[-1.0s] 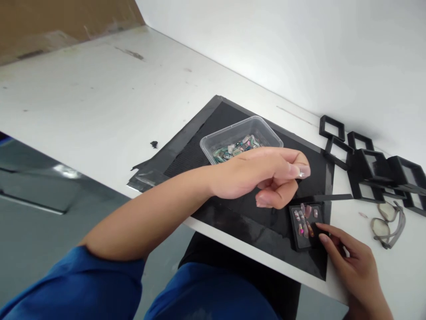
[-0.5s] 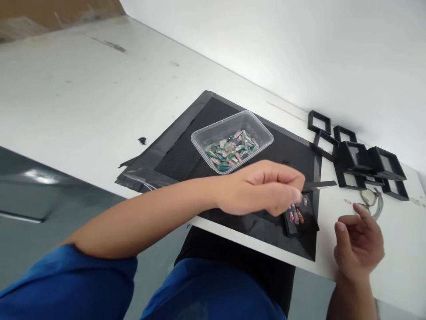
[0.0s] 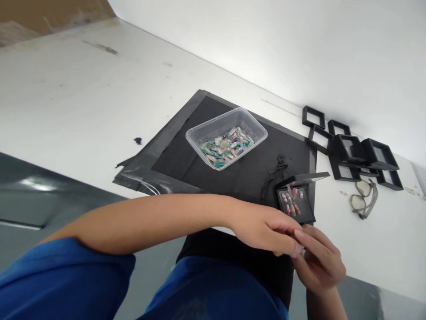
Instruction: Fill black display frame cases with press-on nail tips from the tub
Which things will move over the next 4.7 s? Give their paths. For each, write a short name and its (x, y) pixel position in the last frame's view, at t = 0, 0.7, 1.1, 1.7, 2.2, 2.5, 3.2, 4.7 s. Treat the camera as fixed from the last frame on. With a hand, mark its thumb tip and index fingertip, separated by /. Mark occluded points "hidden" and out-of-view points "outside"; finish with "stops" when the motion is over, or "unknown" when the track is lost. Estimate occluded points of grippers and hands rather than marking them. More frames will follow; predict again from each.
small silvery press-on nail tip: (303, 252) hidden hidden (305, 211) (307, 209) (307, 208) (304, 207) (302, 204)
left hand: (304, 259)/(289, 258) (307, 264)/(288, 245) (321, 251)/(295, 253) (290, 251)/(284, 249) (301, 254)/(289, 240) (298, 248)/(285, 240) (296, 252)/(279, 243) (296, 249)/(296, 228)
right hand: (290, 244)/(295, 232) (292, 236)/(296, 229) (294, 241)/(301, 234) (309, 212)/(306, 209) (311, 214)/(307, 207) (312, 212)/(307, 207) (309, 212)/(305, 204) (306, 208)/(302, 201)

